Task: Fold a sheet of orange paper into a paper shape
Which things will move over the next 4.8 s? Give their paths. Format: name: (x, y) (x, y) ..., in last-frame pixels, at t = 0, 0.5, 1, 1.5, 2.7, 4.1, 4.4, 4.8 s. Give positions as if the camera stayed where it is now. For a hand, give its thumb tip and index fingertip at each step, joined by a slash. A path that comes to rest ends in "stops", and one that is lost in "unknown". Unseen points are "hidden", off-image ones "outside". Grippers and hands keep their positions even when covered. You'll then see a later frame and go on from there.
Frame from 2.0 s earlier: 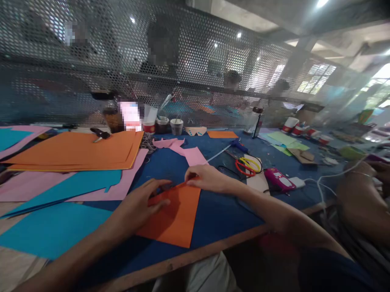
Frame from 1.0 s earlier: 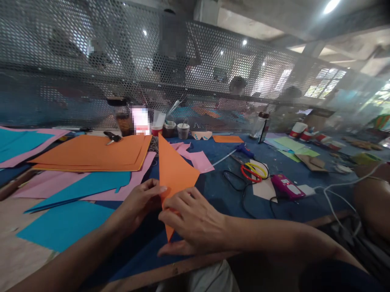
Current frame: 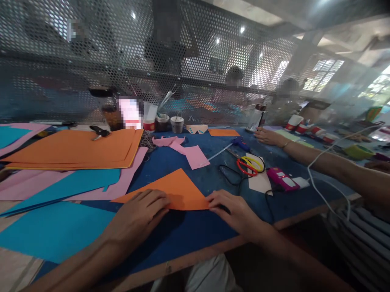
left hand: (167, 207)/(169, 205) (170, 215)/(172, 217) (169, 214)/(165, 219) (168, 209)/(157, 216) (169, 209)/(151, 215) (147, 208)/(137, 215) (144, 208)/(136, 214) (141, 205)/(133, 212)
right hand: (212, 207)/(209, 210) (200, 217)/(196, 217) (197, 212)/(198, 215) (200, 206)/(201, 212) (200, 206)/(203, 209) (201, 207)/(205, 209) stops

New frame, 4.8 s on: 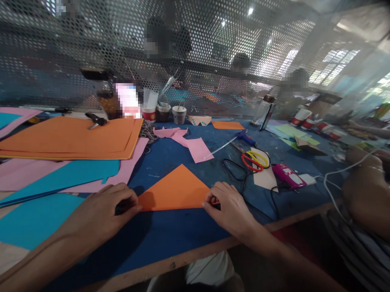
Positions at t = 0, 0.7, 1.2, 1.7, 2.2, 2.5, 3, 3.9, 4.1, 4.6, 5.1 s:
left hand: (143, 199)/(134, 205) (137, 203)/(129, 208) (139, 202)/(127, 209) (135, 203)/(125, 208) (134, 204)/(123, 208) (133, 204)/(123, 208) (129, 203)/(124, 204) (129, 202)/(130, 202) (142, 203)/(144, 201) (165, 202)/(160, 207) (170, 202)/(163, 203)
right hand: (207, 202)/(210, 204) (211, 200)/(212, 203) (213, 201)/(216, 204) (217, 200)/(220, 202) (221, 201)/(220, 202) (223, 200)/(222, 202) (227, 200)/(222, 200) (192, 203)/(195, 204) (196, 201)/(195, 204) (190, 201)/(196, 204) (178, 204)/(188, 201)

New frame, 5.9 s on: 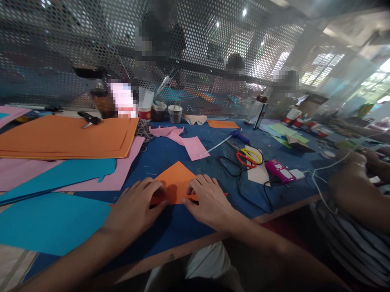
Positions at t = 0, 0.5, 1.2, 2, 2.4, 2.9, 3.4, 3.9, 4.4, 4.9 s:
left hand: (166, 199)/(162, 195) (155, 199)/(151, 195) (135, 198)/(132, 195) (123, 199)/(127, 196) (121, 199)/(127, 196) (152, 211)/(160, 211) (166, 204)/(169, 205) (157, 201)/(166, 207) (165, 206)/(165, 209) (166, 204)/(164, 208)
right hand: (187, 197)/(190, 195) (200, 196)/(202, 192) (218, 194)/(213, 186) (225, 193)/(217, 190) (226, 193)/(217, 190) (199, 206)/(196, 205) (198, 201)/(198, 202) (202, 199)/(200, 204) (194, 203)/(194, 206) (190, 202)/(193, 202)

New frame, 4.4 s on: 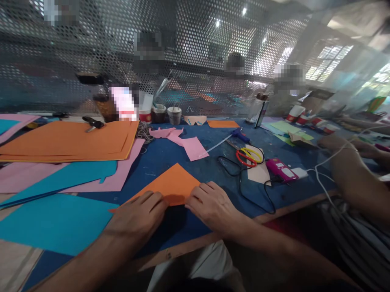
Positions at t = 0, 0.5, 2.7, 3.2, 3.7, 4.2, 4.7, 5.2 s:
left hand: (163, 206)/(164, 209) (164, 204)/(162, 208) (136, 197)/(132, 202) (136, 197)/(132, 202) unknown
right hand: (192, 203)/(192, 206) (188, 202)/(191, 202) (207, 194)/(208, 196) (209, 194)/(210, 195) (212, 194)/(212, 196) (213, 194)/(212, 193) (211, 193)/(209, 197) (216, 199)/(210, 203)

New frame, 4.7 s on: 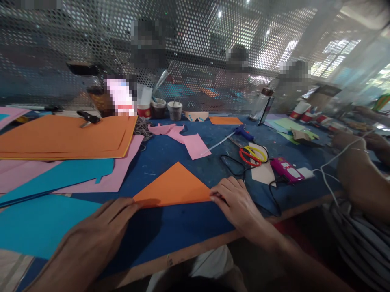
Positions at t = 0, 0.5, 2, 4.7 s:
left hand: (116, 221)/(140, 209) (146, 235)/(157, 208) (165, 232)/(169, 205) (132, 234)/(141, 206)
right hand: (214, 194)/(212, 198) (219, 201)/(213, 205) (208, 211)/(198, 201) (216, 205)/(214, 204)

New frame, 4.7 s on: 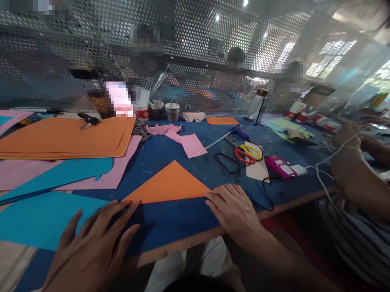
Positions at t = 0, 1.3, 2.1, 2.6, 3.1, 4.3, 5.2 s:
left hand: (129, 228)/(138, 202) (156, 202)/(157, 203) (158, 200)/(159, 196) (156, 194)/(152, 199) (145, 205)/(159, 202) (161, 227)/(168, 205) (164, 227)/(169, 203)
right hand: (210, 200)/(208, 200) (202, 199)/(202, 202) (194, 197)/(197, 198) (195, 193)/(200, 194) (196, 193)/(200, 194) (171, 227)/(166, 207) (191, 222)/(182, 206)

